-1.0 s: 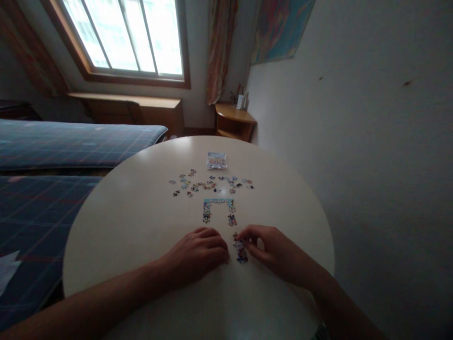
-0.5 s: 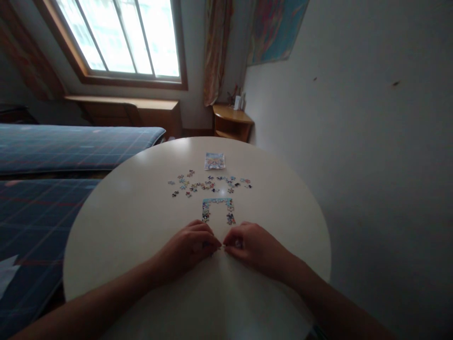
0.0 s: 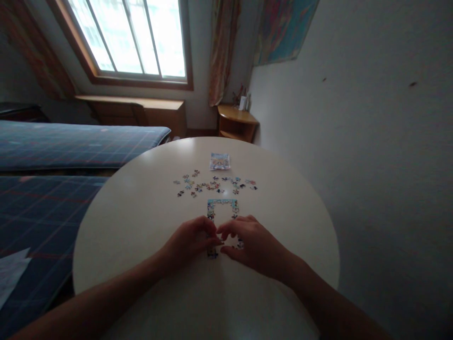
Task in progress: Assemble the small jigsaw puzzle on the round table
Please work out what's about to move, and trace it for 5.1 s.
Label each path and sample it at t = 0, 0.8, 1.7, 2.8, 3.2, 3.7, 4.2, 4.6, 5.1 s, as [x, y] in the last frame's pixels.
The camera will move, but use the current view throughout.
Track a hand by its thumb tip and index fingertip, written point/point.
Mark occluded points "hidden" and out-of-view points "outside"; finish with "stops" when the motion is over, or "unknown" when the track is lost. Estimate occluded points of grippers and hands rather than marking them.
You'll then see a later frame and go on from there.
left hand: [219, 240]/[214, 236] [215, 253]/[222, 239] [214, 253]/[219, 247] [212, 254]/[216, 249] [218, 260]/[228, 252] [229, 258]/[232, 250] [229, 256]/[238, 250] [234, 256]/[239, 253] [237, 268]/[235, 269]
right hand: [224, 248]/[219, 237] [225, 250]/[217, 248] [219, 251]/[220, 252] [224, 260]/[221, 255] [239, 258]/[232, 248] [240, 254]/[238, 244] [244, 257]/[240, 244] [243, 256]/[240, 246] [244, 257]/[238, 240]

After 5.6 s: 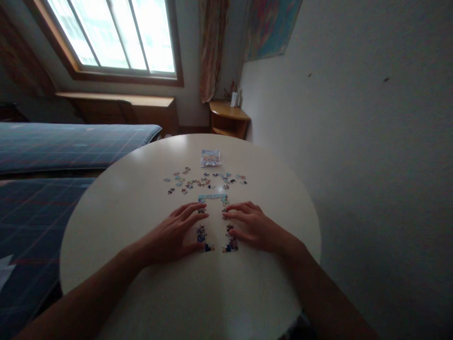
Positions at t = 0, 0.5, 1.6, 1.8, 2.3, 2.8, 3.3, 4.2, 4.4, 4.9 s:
dark blue puzzle edge piece: [233, 181] [233, 181] [233, 181] [233, 181] [234, 182] [235, 182] [235, 183] [218, 196] [222, 211] [220, 242]
left hand: [201, 245]/[209, 217] [196, 246]/[204, 209] [190, 184]/[191, 178] [190, 184]/[191, 178] [188, 187]/[188, 181] [189, 187]/[189, 181] [198, 192]/[200, 185] [221, 202]/[220, 198] [224, 211]/[221, 215] [211, 241]/[212, 241]
right hand: [231, 233]/[222, 217] [232, 243]/[225, 221] [236, 183]/[232, 181] [237, 182]/[234, 181] [237, 182]/[234, 180] [240, 184]/[238, 181] [238, 186]/[236, 184] [220, 196]/[225, 199] [222, 211]/[228, 211] [221, 249]/[219, 241]

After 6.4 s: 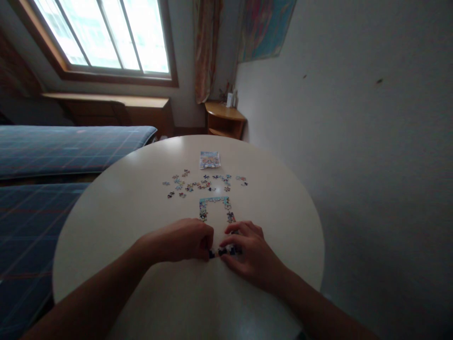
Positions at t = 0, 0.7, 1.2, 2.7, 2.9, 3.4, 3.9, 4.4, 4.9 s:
purple and blue puzzle corner section: [235, 250] [235, 250] [236, 250] [235, 244] [235, 244] [235, 244] [235, 238] stops
left hand: [205, 257]/[206, 252] [203, 255]/[205, 251] [213, 259]/[220, 265] [198, 229]/[204, 205] [199, 231]/[205, 206] [202, 232]/[209, 209] [235, 301]/[249, 260] [234, 300]/[248, 255] [232, 299]/[248, 255]
right hand: [225, 257]/[221, 248] [226, 258]/[221, 247] [232, 254]/[228, 249] [241, 233]/[231, 224] [241, 234]/[230, 223] [241, 231]/[230, 217] [243, 221]/[234, 215] [234, 220]/[232, 219] [233, 219]/[231, 218]

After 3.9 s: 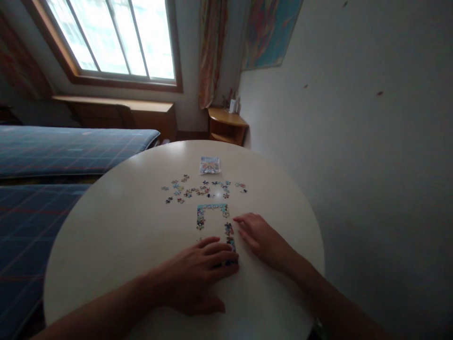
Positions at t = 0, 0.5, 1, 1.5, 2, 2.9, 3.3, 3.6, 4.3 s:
left hand: [229, 317]/[246, 272] [228, 315]/[245, 267] [226, 314]/[245, 267] [228, 313]/[245, 266] [226, 313]/[245, 267] [223, 311]/[243, 268] [225, 313]/[245, 267] [225, 310]/[245, 267] [222, 311]/[244, 268]
right hand: [241, 229]/[232, 223] [232, 228]/[230, 227] [231, 227]/[229, 226] [231, 226]/[229, 226] [231, 224]/[230, 225] [233, 231]/[229, 226] [232, 228]/[228, 226] [232, 229]/[227, 227] [236, 206]/[236, 206]

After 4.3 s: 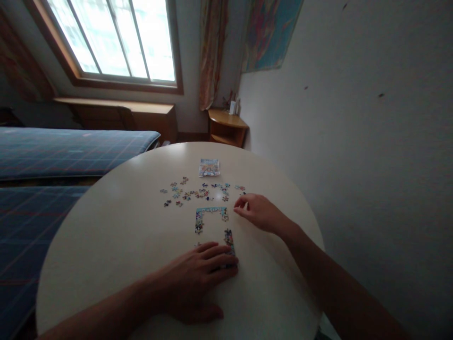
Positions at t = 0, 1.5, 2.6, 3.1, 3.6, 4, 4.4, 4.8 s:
small multicolored puzzle edge piece: hidden hidden [202, 191] [214, 195] [228, 215] [228, 226] stops
left hand: [220, 320]/[243, 273] [176, 191]/[173, 183] [200, 191]/[203, 189] [215, 195]/[213, 198] [223, 224]/[218, 204] [225, 240]/[217, 204] stops
right hand: [235, 208]/[235, 209] [227, 198]/[225, 188] [229, 194]/[227, 188] [217, 199]/[214, 193] [230, 215]/[226, 215] [229, 225]/[229, 227] [229, 227]/[231, 228] [232, 213]/[230, 213]

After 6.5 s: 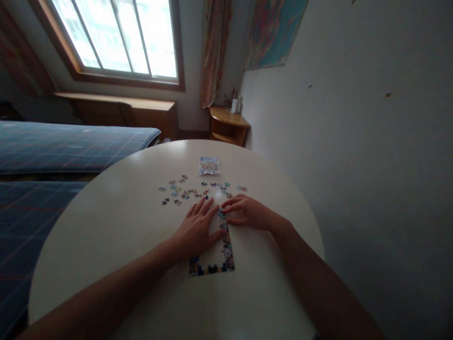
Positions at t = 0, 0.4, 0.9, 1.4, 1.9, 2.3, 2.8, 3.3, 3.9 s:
light blue U-shaped puzzle section: [218, 212] [218, 213] [218, 213] [219, 213] [212, 212] [208, 213] [205, 214] [204, 215] [191, 221]
left hand: [223, 231]/[220, 206] [223, 232]/[220, 207] [223, 232]/[221, 207] [223, 232]/[221, 208] [214, 227]/[212, 204] [193, 221]/[197, 204] [193, 224]/[201, 217] [191, 255]/[201, 207] [194, 261]/[204, 208]
right hand: [227, 222]/[220, 215] [228, 222]/[221, 217] [228, 222]/[222, 218] [224, 221]/[223, 218] [223, 220]/[220, 215] [223, 216]/[217, 209] [224, 216]/[222, 212] [217, 221]/[211, 210] [204, 229]/[198, 216]

